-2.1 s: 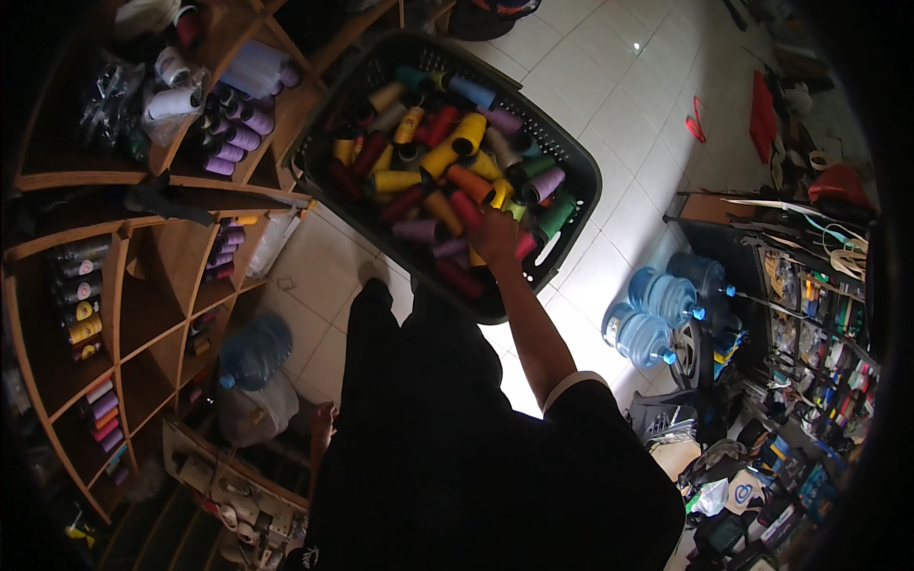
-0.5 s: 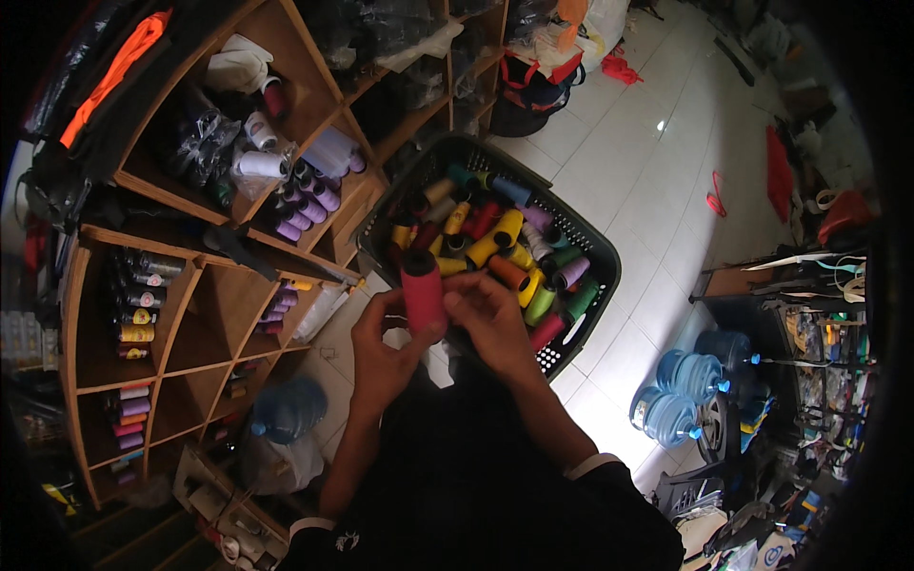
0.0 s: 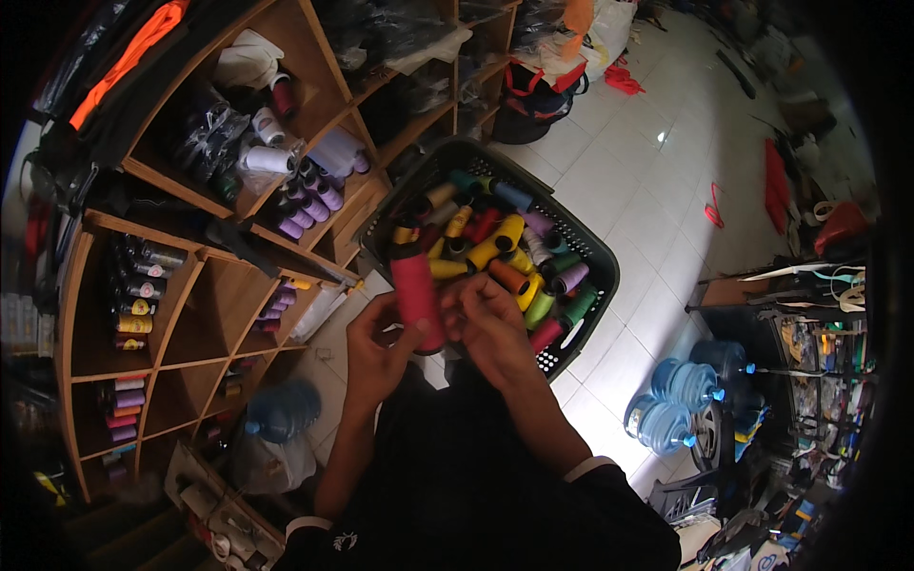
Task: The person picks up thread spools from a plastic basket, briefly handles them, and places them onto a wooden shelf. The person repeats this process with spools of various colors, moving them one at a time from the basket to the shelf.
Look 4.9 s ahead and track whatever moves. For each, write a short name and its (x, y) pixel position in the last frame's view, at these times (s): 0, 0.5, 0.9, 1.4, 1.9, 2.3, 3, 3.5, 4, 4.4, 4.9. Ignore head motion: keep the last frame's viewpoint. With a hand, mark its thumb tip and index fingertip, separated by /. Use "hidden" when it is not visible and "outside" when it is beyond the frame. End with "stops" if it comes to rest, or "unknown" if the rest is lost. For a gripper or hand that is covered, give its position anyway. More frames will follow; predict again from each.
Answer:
pink thread spool: (416, 297) (420, 308) (428, 315) (408, 302) (394, 309) (384, 320) (394, 316) (378, 306) (379, 287) (349, 304) (260, 383)
left hand: (427, 323)/(413, 296) (408, 331)/(415, 292) (424, 347)/(426, 299) (405, 330)/(402, 290) (406, 334)/(372, 304) (384, 344)/(363, 309) (395, 344)/(374, 305) (385, 331)/(353, 305) (370, 310)/(376, 276) (345, 326)/(344, 293) (264, 402)/(259, 370)
right hand: (471, 297)/(462, 295) (447, 311)/(450, 306) (455, 313)/(457, 310) (458, 326)/(449, 301) (433, 329)/(422, 314) (411, 329)/(398, 326) (414, 332)/(406, 321) (466, 296)/(466, 292) (446, 318)/(429, 303) (414, 328)/(393, 309) (288, 385)/(270, 375)

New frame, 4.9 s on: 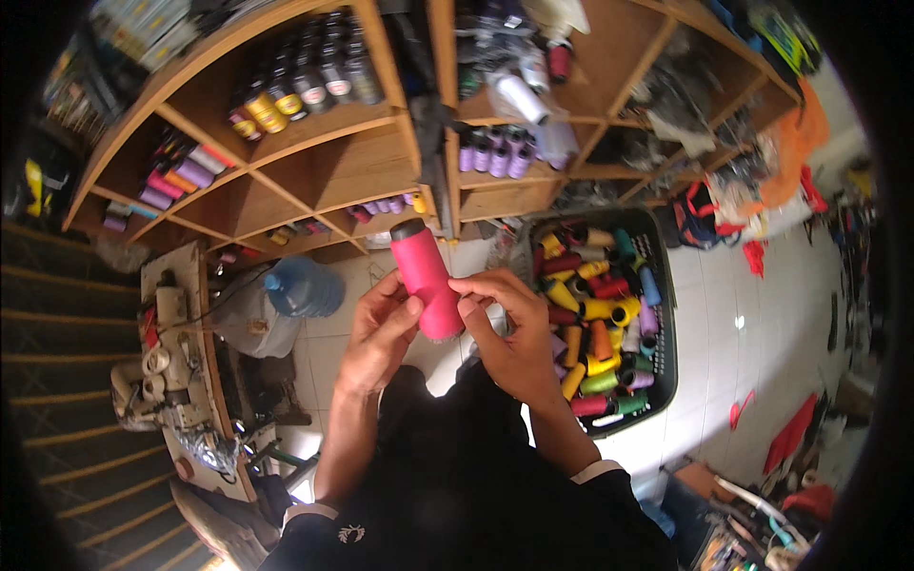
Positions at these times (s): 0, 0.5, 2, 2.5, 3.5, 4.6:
pink thread spool: (426, 280) (196, 345) (120, 234) stops
left hand: (418, 300)/(427, 266) (219, 348)/(220, 325) (128, 243)/(123, 239) (124, 239)/(120, 235) (131, 245)/(128, 241) (280, 340)/(275, 334)
right hand: (466, 306)/(456, 284) (227, 347)/(216, 335) (137, 245)/(132, 229) (132, 240)/(125, 225) (137, 247)/(129, 236) (368, 380)/(375, 387)

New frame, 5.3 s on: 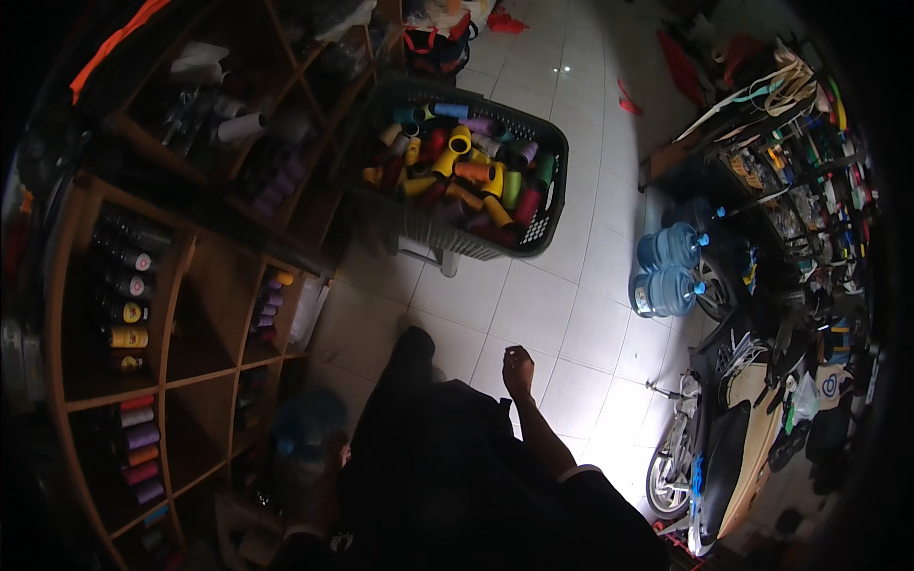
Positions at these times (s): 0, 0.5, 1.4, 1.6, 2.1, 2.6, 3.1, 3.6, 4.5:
left hand: (344, 429)/(347, 431) (335, 334)/(339, 339) (402, 411)/(405, 415) (402, 414)/(405, 418) (397, 404)/(400, 408) (405, 422)/(408, 426) (398, 410)/(402, 415) (405, 413)/(408, 417) (364, 311)/(364, 316)
right hand: (508, 353)/(507, 352) (468, 234)/(467, 233) (379, 187)/(376, 177) (371, 190)/(372, 182) (420, 168)/(423, 154) (411, 167)/(421, 158) (420, 160)/(429, 157) (420, 160)/(423, 155) (437, 132)/(440, 129)

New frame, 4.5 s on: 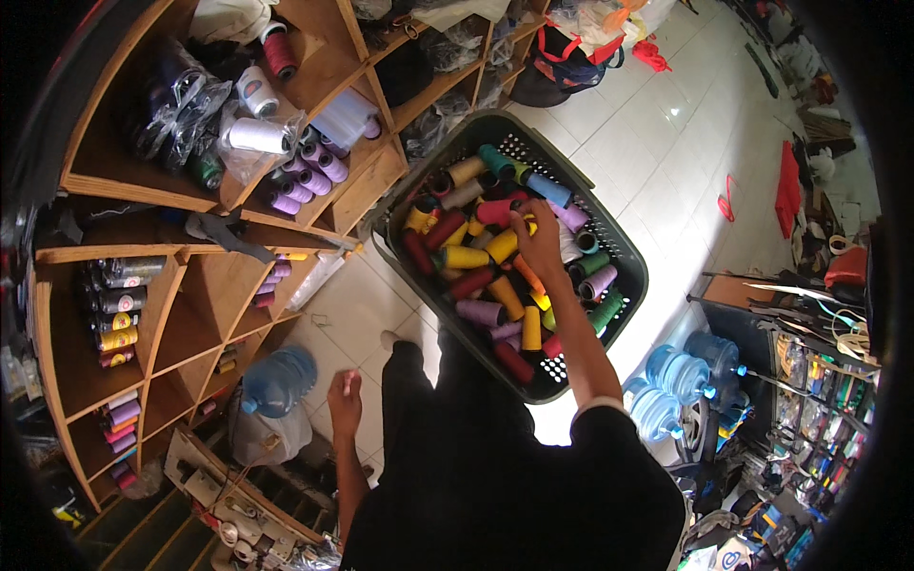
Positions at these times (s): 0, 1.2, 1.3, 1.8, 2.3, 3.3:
pinkish-red thread spool: (497, 211) (435, 339) (439, 342) (446, 344) (452, 341) (403, 344)
left hand: (356, 376)/(355, 375) (392, 349)/(439, 325) (401, 357)/(437, 327) (394, 342)/(432, 322) (406, 344)/(444, 312) (372, 355)/(399, 307)
right hand: (515, 216)/(520, 213) (476, 360)/(478, 356) (477, 366)/(478, 363) (471, 365)/(477, 360) (463, 362)/(470, 360) (454, 360)/(454, 339)

